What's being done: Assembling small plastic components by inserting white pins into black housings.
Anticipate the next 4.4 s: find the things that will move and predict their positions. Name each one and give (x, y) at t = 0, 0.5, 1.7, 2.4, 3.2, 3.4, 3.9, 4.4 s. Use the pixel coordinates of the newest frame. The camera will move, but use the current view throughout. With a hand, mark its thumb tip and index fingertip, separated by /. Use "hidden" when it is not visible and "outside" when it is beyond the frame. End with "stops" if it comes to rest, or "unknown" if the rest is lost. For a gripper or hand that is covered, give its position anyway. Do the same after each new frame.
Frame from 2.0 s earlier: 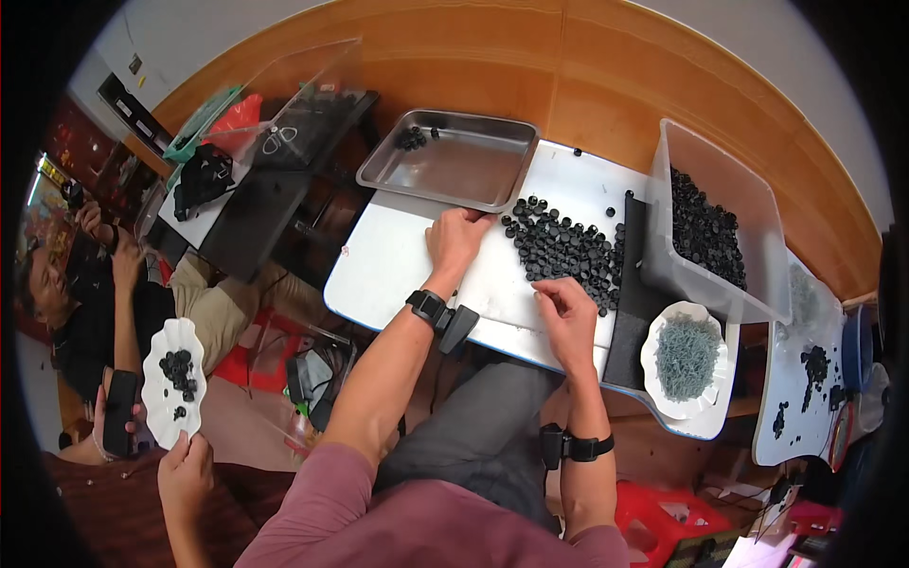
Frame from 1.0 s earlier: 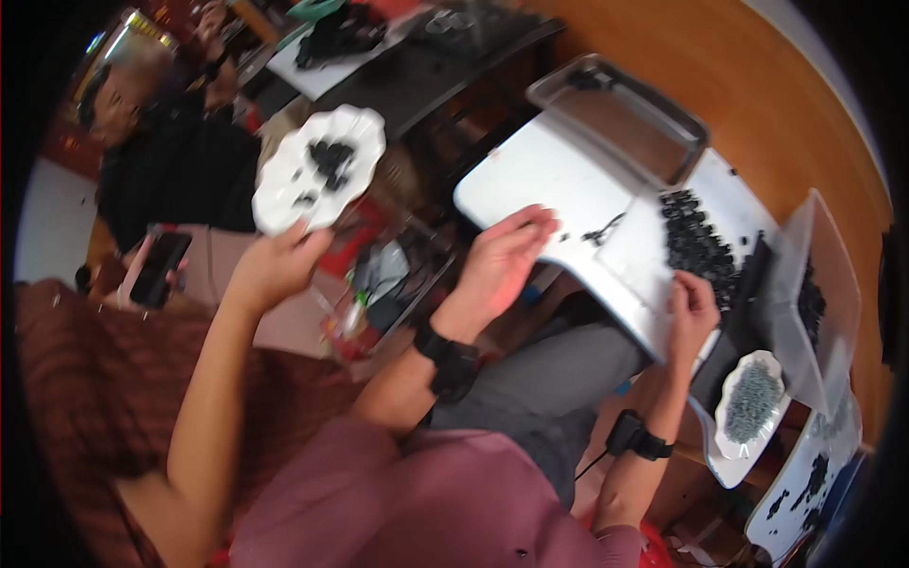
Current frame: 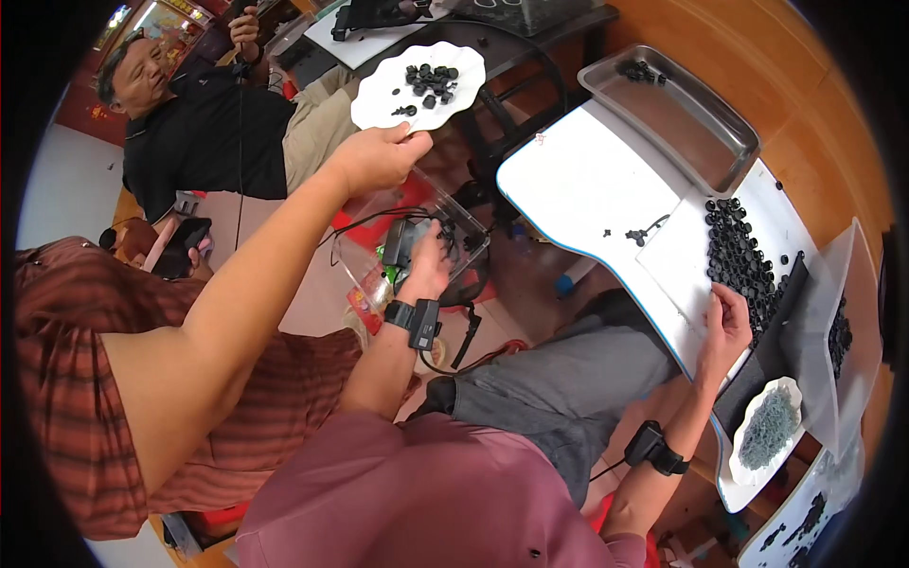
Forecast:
bunch of black plastic sprue scraps: (639, 234) (639, 234) (639, 234) (564, 238) (528, 281) (451, 256) hidden hidden
left hand: (441, 224)/(446, 224) (602, 288)/(607, 301) (610, 226)/(607, 235) (549, 248)/(581, 250) (532, 254)/(550, 258) (449, 234)/(448, 241) (455, 231)/(461, 226) (641, 344)/(635, 352)
right hand: (715, 298)/(715, 286) (711, 303)/(711, 294) (676, 264)/(688, 251) (541, 292)/(567, 251) (518, 332)/(541, 282) (580, 335)/(596, 295) (657, 388)/(671, 370) (681, 412)/(698, 400)

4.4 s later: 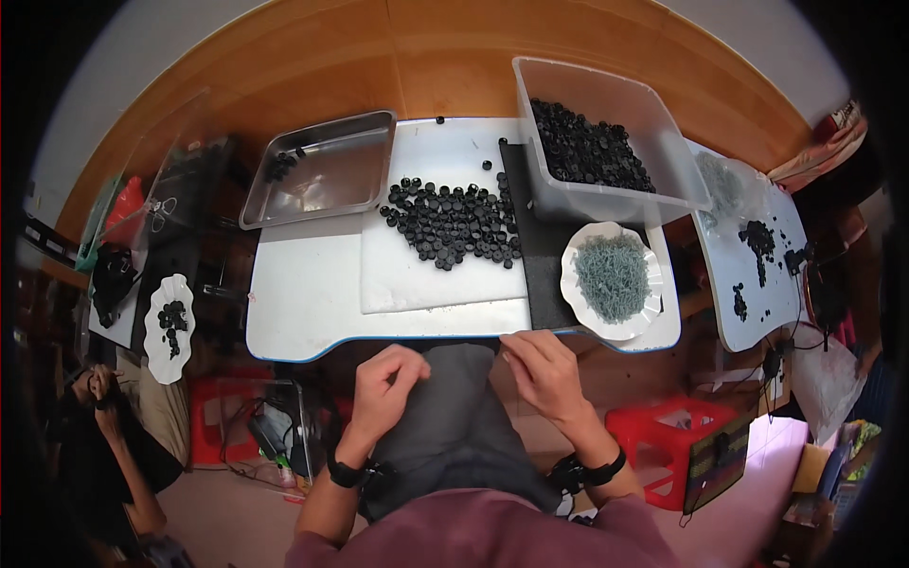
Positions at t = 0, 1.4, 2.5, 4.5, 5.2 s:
round black plastic housing: (440, 121) hidden (437, 292) (438, 275) (429, 284)
small pale plastic pin: hidden hidden hidden (447, 272) (478, 262)
left hand: (417, 360)/(421, 368) (419, 286)/(423, 280) (448, 297)/(450, 275) (440, 285)/(440, 265) (433, 294)/(426, 277)
right hand: (510, 357)/(507, 338) (447, 125)/(440, 119) (446, 288)/(445, 269) (453, 278)/(455, 270) (488, 266)/(488, 258)

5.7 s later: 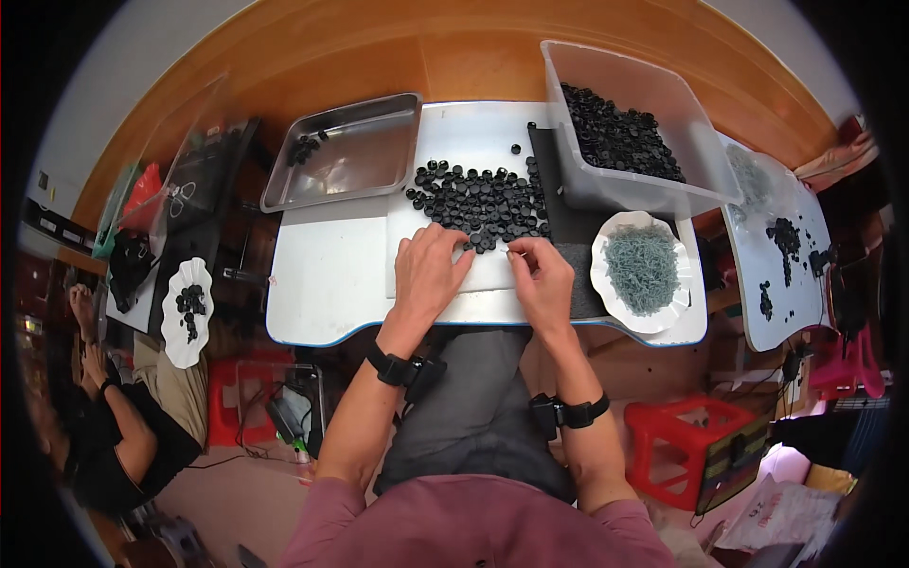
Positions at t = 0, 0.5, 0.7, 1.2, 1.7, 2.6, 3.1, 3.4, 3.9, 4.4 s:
round black plastic housing: (467, 247) (471, 270) (485, 272) (488, 279) (495, 288) (501, 290) (500, 292) (501, 289) (490, 282) (478, 274)
small pale plastic pin: (506, 251) (499, 256) (511, 267) (497, 277) (503, 287) (512, 287) (508, 289) hidden hidden hidden
left hand: (469, 253)/(463, 240) (472, 278)/(473, 262) (480, 278)/(487, 265) (487, 286)/(488, 271) (499, 294)/(499, 278) (501, 298)/(501, 280) (501, 298)/(501, 283) (502, 295)/(501, 280) (477, 274)/(480, 267) (467, 273)/(480, 265)
right hand: (515, 254)/(516, 247) (512, 261)/(514, 251) (521, 271)/(523, 260) (506, 279)/(507, 270) (516, 290)/(515, 281) (524, 285)/(523, 277) (511, 288)/(513, 288) (514, 287)/(513, 283) (487, 287)/(488, 270) (481, 281)/(486, 268)

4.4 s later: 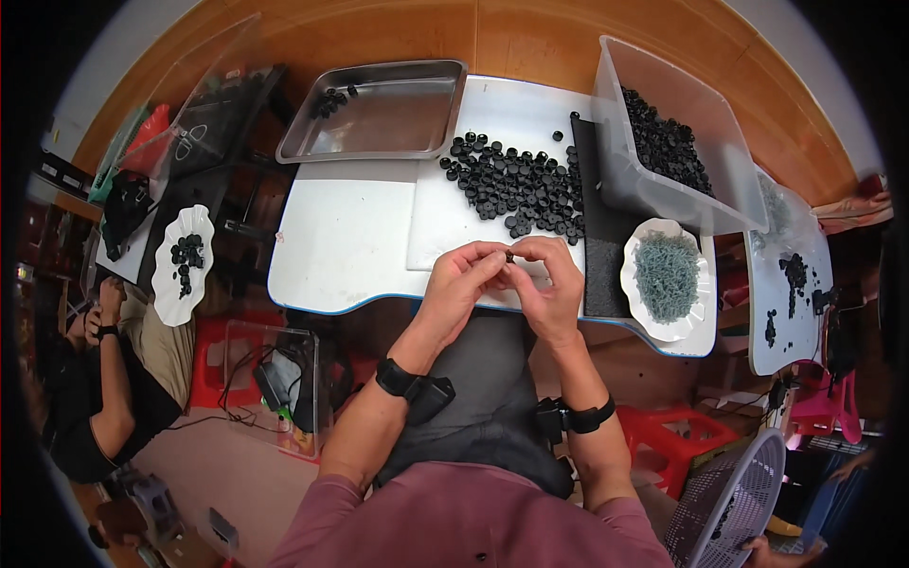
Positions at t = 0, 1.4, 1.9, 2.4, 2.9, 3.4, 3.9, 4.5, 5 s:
left hand: (497, 255)/(510, 249) (494, 264)/(494, 244) stops

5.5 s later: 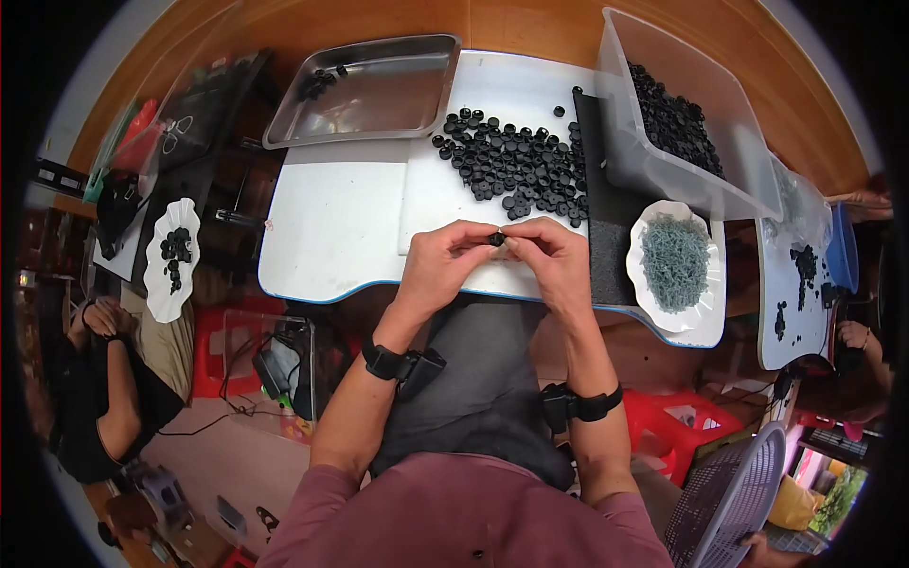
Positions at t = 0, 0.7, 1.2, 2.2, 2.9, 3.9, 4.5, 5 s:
round black plastic housing: (496, 239) (498, 235) (500, 239) (496, 235) (483, 231) (472, 223) (476, 229) (475, 235)
left hand: (491, 248)/(493, 229) (494, 246)/(494, 228) (495, 249)/(497, 229) (492, 245)/(491, 225) (482, 241)/(484, 220) (470, 232)/(474, 215) (477, 237)/(477, 219) (475, 244)/(474, 222)
right hand: (510, 242)/(504, 231) (512, 238)/(506, 227) (514, 241)/(509, 232) (508, 237)/(503, 227) (497, 236)/(494, 225) (493, 227)/(484, 219) (487, 230)/(483, 225) (488, 237)/(487, 231)

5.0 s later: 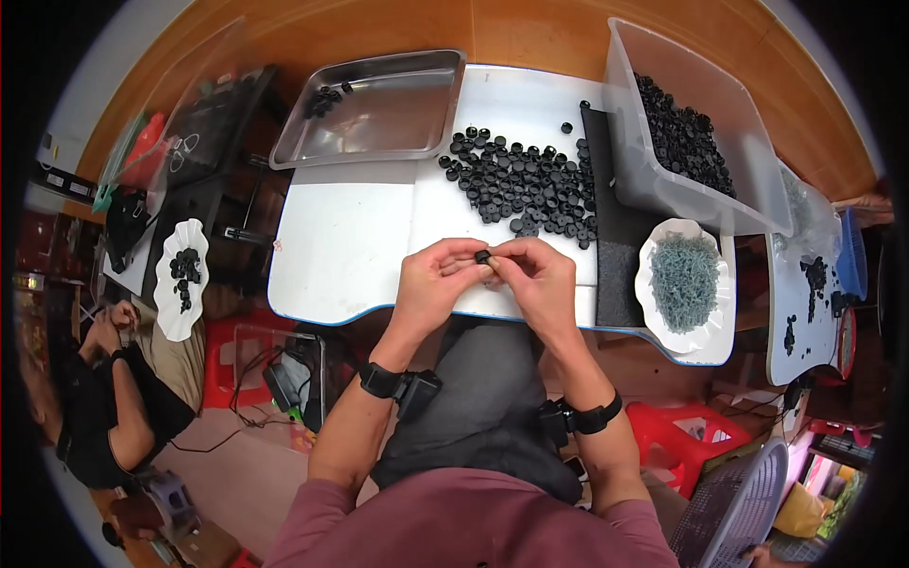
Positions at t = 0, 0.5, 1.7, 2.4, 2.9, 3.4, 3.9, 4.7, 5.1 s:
round black plastic housing: (483, 257) (473, 253) (474, 252) (471, 240) (395, 110) hidden hidden hidden hidden
small pale plastic pin: hidden (490, 256) (488, 258) (492, 250) (496, 248) (552, 260) (544, 288) hidden hidden
left hand: (483, 266)/(482, 244) (475, 263)/(473, 241) (478, 259)/(480, 239) (479, 249)/(480, 231) (404, 122)/(398, 106) (510, 249)/(502, 232) (519, 246)/(512, 233) (491, 247)/(496, 234) (499, 252)/(501, 236)
right hand: (495, 259)/(495, 254) (496, 261)/(496, 254) (495, 264)/(495, 258) (501, 256)/(501, 253) (500, 248)/(500, 246) (556, 264)/(557, 261) (556, 293)/(558, 287) (545, 263)/(549, 255) (669, 291)/(674, 285)

